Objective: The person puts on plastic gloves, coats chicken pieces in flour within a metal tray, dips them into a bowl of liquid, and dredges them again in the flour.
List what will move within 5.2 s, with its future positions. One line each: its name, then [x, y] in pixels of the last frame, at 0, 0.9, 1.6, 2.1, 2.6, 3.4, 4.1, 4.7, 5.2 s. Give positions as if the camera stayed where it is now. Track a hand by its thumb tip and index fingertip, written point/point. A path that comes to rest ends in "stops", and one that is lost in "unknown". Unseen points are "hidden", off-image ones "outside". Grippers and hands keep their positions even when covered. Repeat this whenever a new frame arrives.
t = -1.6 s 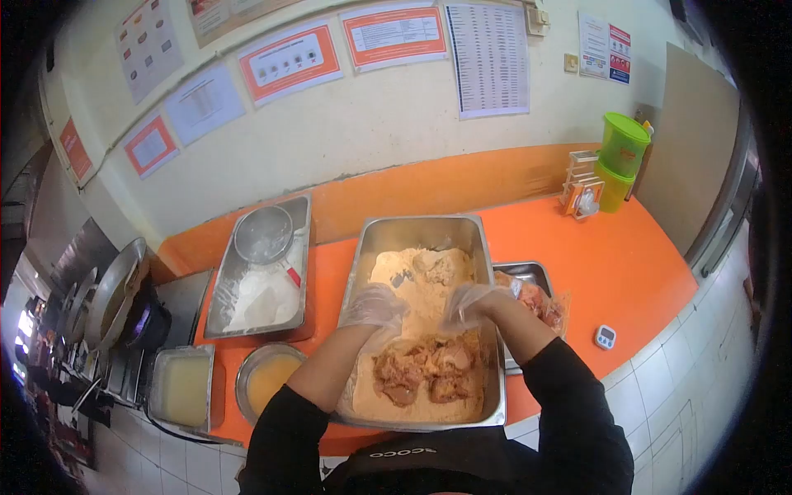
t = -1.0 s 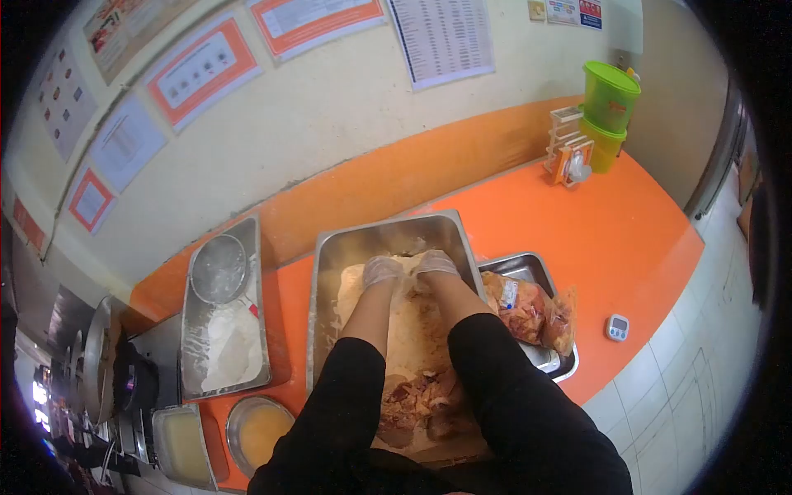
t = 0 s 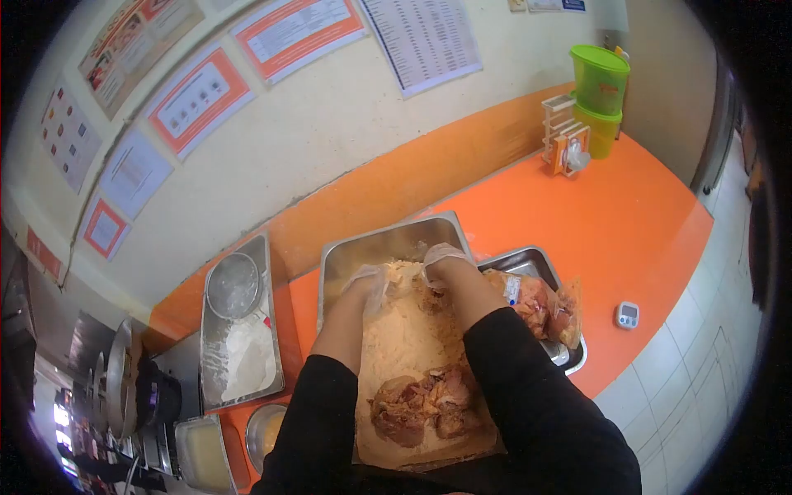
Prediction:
flour-coated chicken piece: [389, 280] [391, 276] [341, 352] [268, 454] [273, 466] [273, 459] [253, 471] [256, 463] [253, 455]
small chicken piece: [434, 293] [431, 290] [416, 303] [310, 418] [271, 468] [287, 447] [263, 458] [262, 474] [252, 476]
left hand: [390, 282]/[393, 286] [398, 277]/[396, 277] [348, 350]/[341, 350] [254, 453]/[246, 447] [267, 465]/[259, 463] [276, 462]/[275, 457] [249, 481]/[245, 470] [248, 471]/[241, 459] [233, 451]/[232, 451]
right hand: [442, 277]/[439, 271] [436, 282]/[436, 271] [411, 281]/[413, 274] [310, 383]/[315, 371] [268, 443]/[269, 438] [294, 439]/[291, 434] [265, 437]/[267, 433] [262, 452]/[262, 449] [257, 454]/[254, 446]

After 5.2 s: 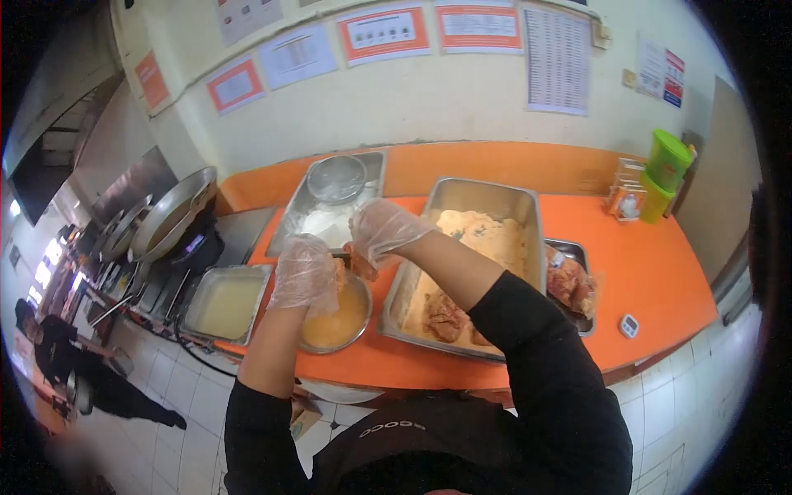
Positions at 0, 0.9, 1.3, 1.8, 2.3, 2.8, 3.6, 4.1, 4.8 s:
large steel tray of orange flour: [470, 266] [470, 266] [470, 266] [470, 266] [470, 266] [466, 278] [463, 240] [462, 234] [466, 268]
pile of chicken pieces: [453, 319] [453, 319] [481, 312] [479, 305] stops
left hand: [321, 264]/[319, 265] [476, 257]/[443, 231] [466, 268]/[438, 243] [435, 304]/[429, 280] [428, 288]/[423, 267] [397, 260]/[383, 248] [389, 237]/[387, 236] [388, 247]/[386, 244] [408, 237]/[394, 238]
right hand: [372, 252]/[372, 245] [472, 290]/[475, 296] [465, 313]/[466, 306] [489, 319]/[491, 316] [502, 259]/[505, 265] [561, 219]/[549, 225] [573, 208]/[561, 202] [562, 184]/[549, 186] [552, 214]/[533, 216]

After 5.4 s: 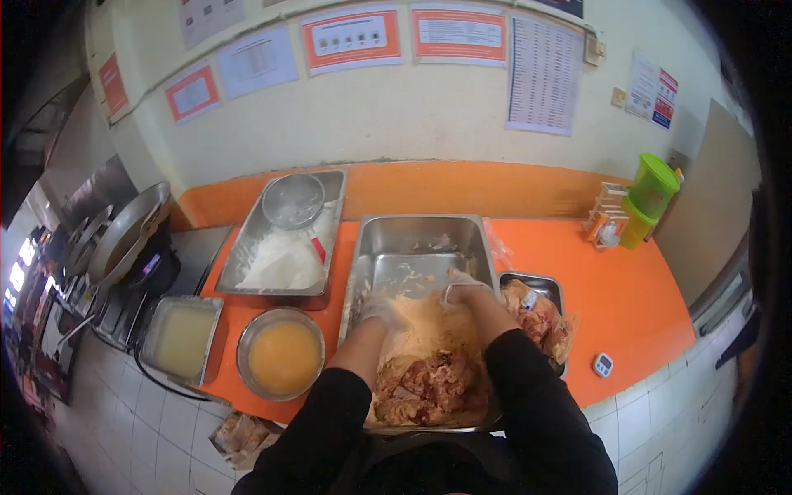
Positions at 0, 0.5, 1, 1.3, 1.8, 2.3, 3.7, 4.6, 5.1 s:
pile of chicken pieces: [423, 389] [423, 389] [424, 388] [420, 387] [428, 386] [424, 357] [418, 345] [418, 346] [416, 355]
left hand: [402, 315]/[390, 291] [393, 357]/[400, 351] [385, 345]/[395, 350] [372, 373]/[379, 374] [428, 369]/[435, 367] [403, 321]/[407, 315] [388, 342]/[389, 345] [400, 327]/[401, 334] [412, 340]/[423, 337]
right hand: [447, 288]/[446, 283] [426, 358]/[429, 356] [450, 372]/[434, 367] [468, 382]/[469, 377] [430, 362]/[422, 370] [440, 326]/[447, 330] [470, 308]/[453, 315] [469, 330]/[470, 323] [432, 342]/[423, 345]

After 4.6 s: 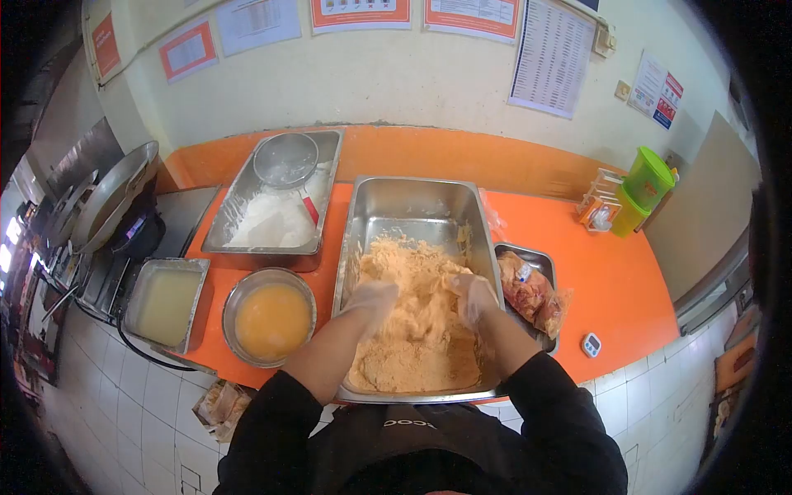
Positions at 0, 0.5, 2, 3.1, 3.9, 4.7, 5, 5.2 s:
pile of chicken pieces: [417, 309] [418, 318] [417, 293] [407, 308] [407, 295] [414, 306] [416, 326] [412, 337]
left hand: [398, 289]/[398, 297] [411, 303]/[421, 301] [411, 243]/[410, 242] [408, 255]/[385, 232] [420, 277]/[406, 261] [393, 279]/[382, 271] [392, 326]/[387, 323] [393, 325]/[389, 322]
right hand: [464, 297]/[465, 291] [429, 306]/[420, 310] [431, 270]/[430, 271] [405, 290]/[398, 283] [431, 281]/[423, 266] [440, 251]/[441, 253] [421, 293]/[416, 299] [406, 292]/[396, 297]

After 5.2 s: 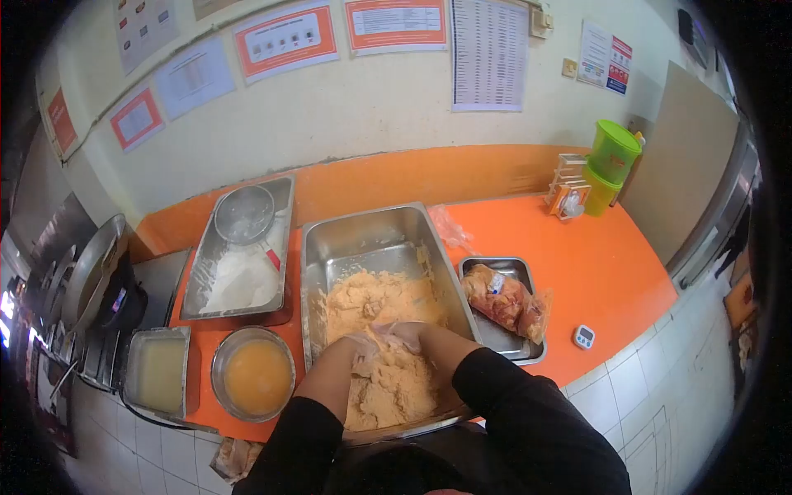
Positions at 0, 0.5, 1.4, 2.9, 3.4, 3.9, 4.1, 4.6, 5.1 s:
pile of chicken pieces: [391, 371] [379, 334] [388, 345] [396, 345] [386, 326] [393, 332] stops
left hand: [371, 363]/[367, 359] [354, 320]/[354, 311] [380, 351]/[374, 341] [388, 387]/[380, 380] [390, 347]/[379, 340] [376, 421]/[370, 409] [374, 405]/[367, 394] [373, 294]/[355, 287] [376, 290]/[337, 286]
right hand: [376, 331]/[367, 336] [387, 297]/[389, 298] [385, 370]/[385, 364] [425, 399]/[425, 393] [422, 354]/[426, 342] [381, 419]/[387, 416] [368, 412]/[375, 410] [390, 313]/[401, 304] [390, 320]/[388, 314]

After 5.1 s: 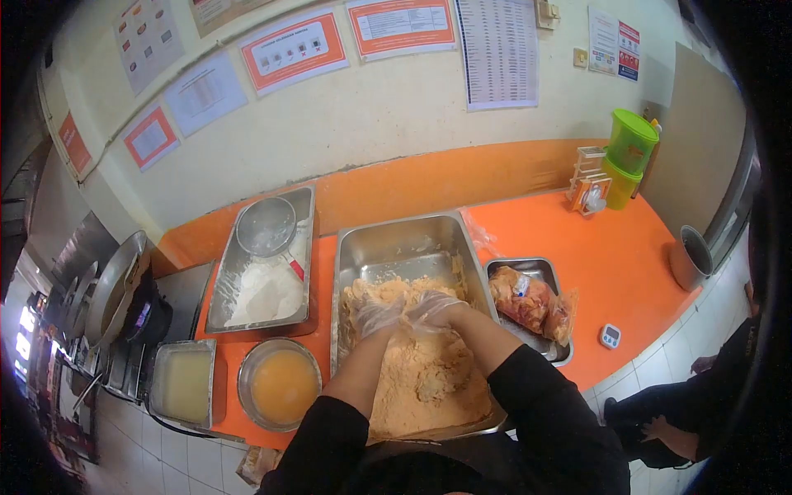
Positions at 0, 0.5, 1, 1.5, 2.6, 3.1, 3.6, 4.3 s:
pile of chicken pieces: [421, 340] [415, 339] [414, 334] [411, 338] [414, 350] [415, 362] [400, 342] [416, 387]
left hand: [401, 297]/[363, 295] [380, 304]/[368, 294] [399, 323]/[395, 316] [397, 295]/[398, 293] [383, 322]/[382, 320] [397, 346]/[396, 338] [381, 297]/[384, 293] [402, 384]/[401, 380]
right hand: [416, 328]/[414, 322] [396, 347]/[411, 343] [421, 312]/[421, 311] [410, 305]/[407, 307] [418, 315]/[415, 310] [399, 327]/[393, 332] [410, 314]/[404, 305] [398, 354]/[391, 358]

